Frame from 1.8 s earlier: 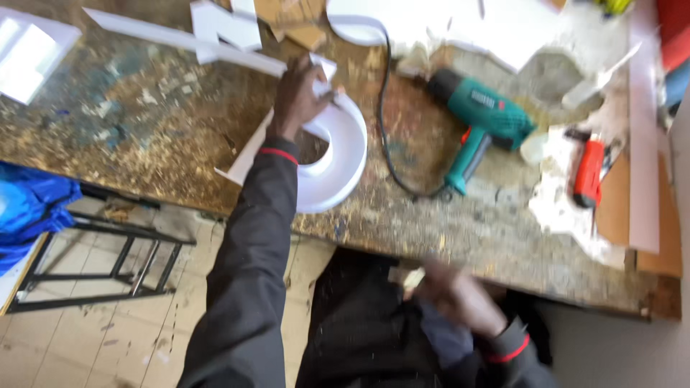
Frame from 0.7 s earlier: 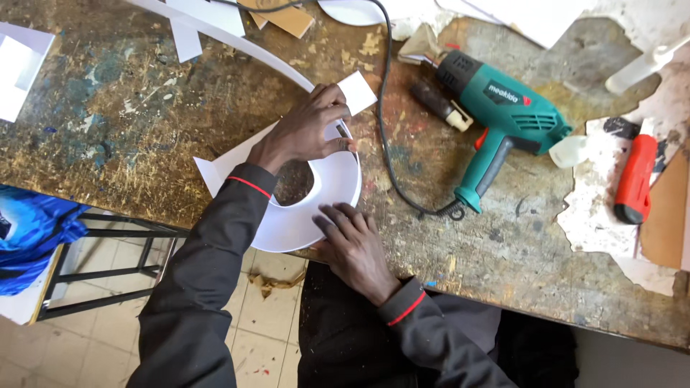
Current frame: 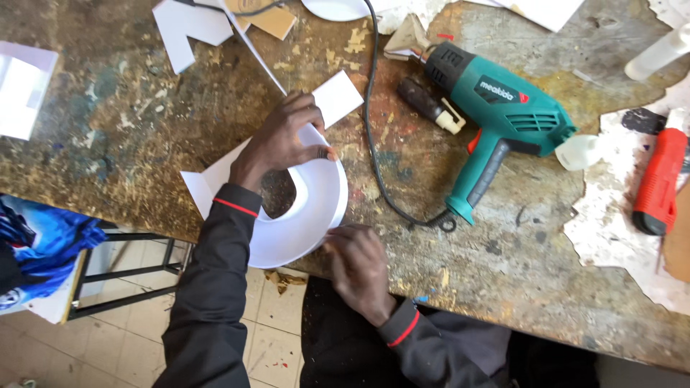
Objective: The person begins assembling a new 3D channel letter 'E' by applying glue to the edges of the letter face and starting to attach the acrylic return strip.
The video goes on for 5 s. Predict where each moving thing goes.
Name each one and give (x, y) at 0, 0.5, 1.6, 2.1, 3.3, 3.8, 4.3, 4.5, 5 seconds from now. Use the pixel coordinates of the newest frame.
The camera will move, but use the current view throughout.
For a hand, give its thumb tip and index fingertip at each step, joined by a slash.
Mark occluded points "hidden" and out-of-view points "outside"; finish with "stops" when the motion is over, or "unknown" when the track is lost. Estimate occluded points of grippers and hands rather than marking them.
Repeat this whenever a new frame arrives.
white acrylic channel letter with long return strip: (319, 181) (316, 181) (318, 181) (317, 180) (318, 183) (319, 184) (318, 178) (325, 186) (325, 199)
small translucent glue bottle: (579, 152) (579, 152) (579, 152) (579, 152) (580, 154) (429, 238) (452, 196) (417, 205) (306, 178)
right hand: (325, 245)/(325, 242) (330, 237)/(327, 222) (350, 196)/(356, 170) (355, 214)/(353, 181) (561, 166)/(585, 148) (410, 250)/(416, 222) (434, 211)/(459, 185) (391, 222)/(421, 195) (292, 195)/(288, 168)

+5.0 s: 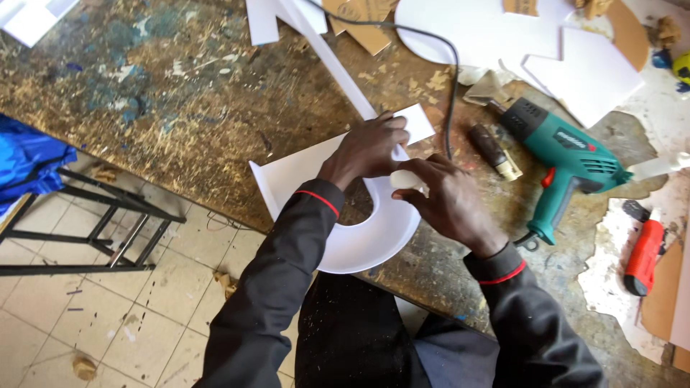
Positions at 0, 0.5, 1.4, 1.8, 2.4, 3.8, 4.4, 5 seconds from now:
white acrylic channel letter with long return strip: (388, 205) (387, 204) (394, 194) (397, 196) (393, 192) (430, 216) stops
small translucent glue bottle: (406, 180) (401, 179) (428, 188) (564, 239) (604, 245) stops
left hand: (418, 170)/(395, 153) (420, 168)/(395, 154) (424, 172)/(395, 153) (420, 173)/(400, 151) (416, 176)/(394, 153) (455, 200)/(439, 178) stops
right hand: (395, 192)/(398, 167) (396, 190)/(391, 170) (408, 206)/(415, 178) (542, 240)/(573, 231) (600, 265)/(650, 251) (414, 272)/(415, 261) stops

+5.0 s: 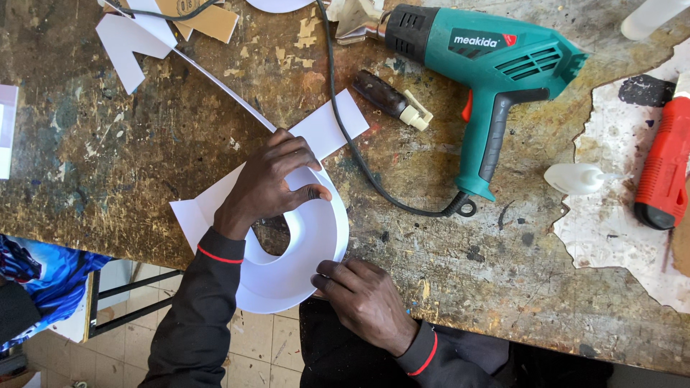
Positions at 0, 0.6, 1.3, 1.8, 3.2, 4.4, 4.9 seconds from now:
brown spray bottle with cream nozzle: (389, 99) (389, 99) (389, 99) (371, 91) (425, 182) (417, 178) (407, 181)
right hand: (315, 290)/(315, 280) (315, 289)/(314, 278) (323, 289)/(311, 280) (377, 129)/(347, 94) (397, 206)/(402, 169) (412, 155)/(393, 146) (391, 168)/(375, 156)

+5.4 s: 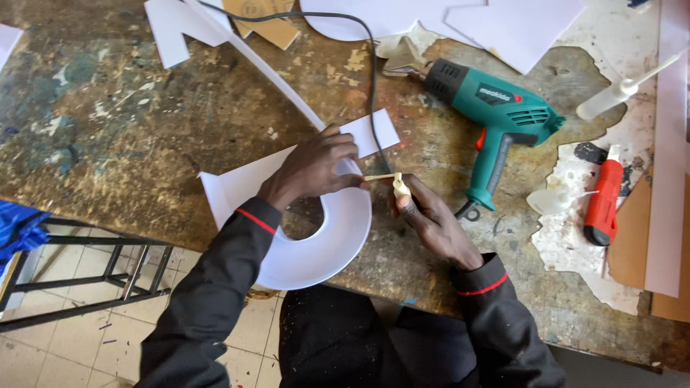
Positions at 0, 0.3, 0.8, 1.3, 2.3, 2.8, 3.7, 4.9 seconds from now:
brown spray bottle with cream nozzle: (403, 198) (390, 215) (380, 201) (377, 192) (426, 148) (420, 162) (416, 170) (416, 170)
right hand: (399, 193)/(383, 193) (361, 221)/(382, 221) (343, 216)/(382, 227) (343, 202)/(380, 206) (421, 152)/(432, 126) (432, 149)/(431, 141) (353, 245)/(350, 244) (448, 162)/(441, 157)

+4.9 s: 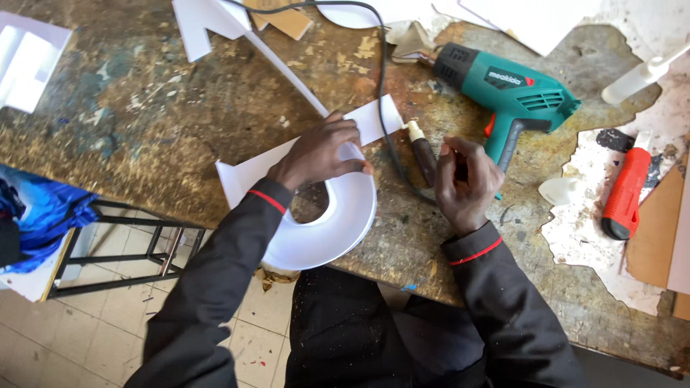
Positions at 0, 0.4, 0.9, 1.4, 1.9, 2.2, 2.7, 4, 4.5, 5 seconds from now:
right hand: (450, 146)/(443, 140) (408, 206)/(401, 202) (405, 208)/(400, 203) (401, 208)/(398, 201) (402, 208)/(399, 202) (399, 211)/(399, 204) (394, 212)/(384, 187) (537, 293)/(527, 277) (535, 264)/(523, 246) (538, 279)/(532, 261)

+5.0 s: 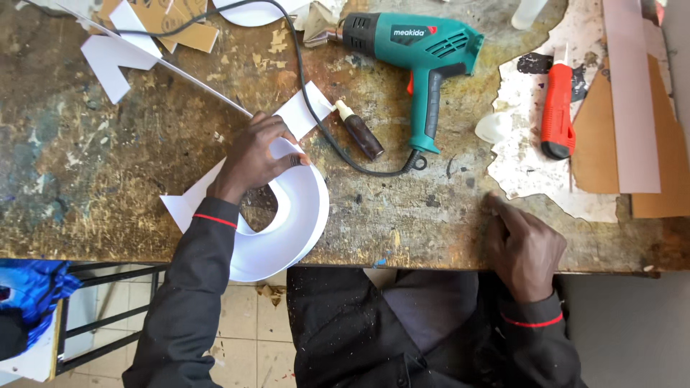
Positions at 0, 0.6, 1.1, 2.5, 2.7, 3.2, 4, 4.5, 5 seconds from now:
white acrylic channel letter with long return strip: (301, 186) (299, 188) (298, 189) (301, 188) (300, 186) (298, 187) (290, 200) stops
brown spray bottle with cream nozzle: (359, 131) (356, 129) (403, 179) (400, 170) (443, 179) (465, 179) stops
left hand: (309, 160)/(293, 147) (309, 161)/(294, 147) (308, 161)/(291, 146) (312, 161)/(294, 144) (309, 162)/(292, 147) (309, 161)/(291, 147) (315, 177)/(295, 159) (298, 161)/(295, 161) (294, 161)/(293, 148)
right hand: (499, 216)/(489, 200) (365, 154)/(363, 145) (405, 169)/(384, 158) (382, 175)/(402, 117) (424, 176)/(455, 134) (400, 209)/(402, 188) (299, 251)/(305, 220) (305, 244)/(314, 212) (290, 264)/(296, 220)

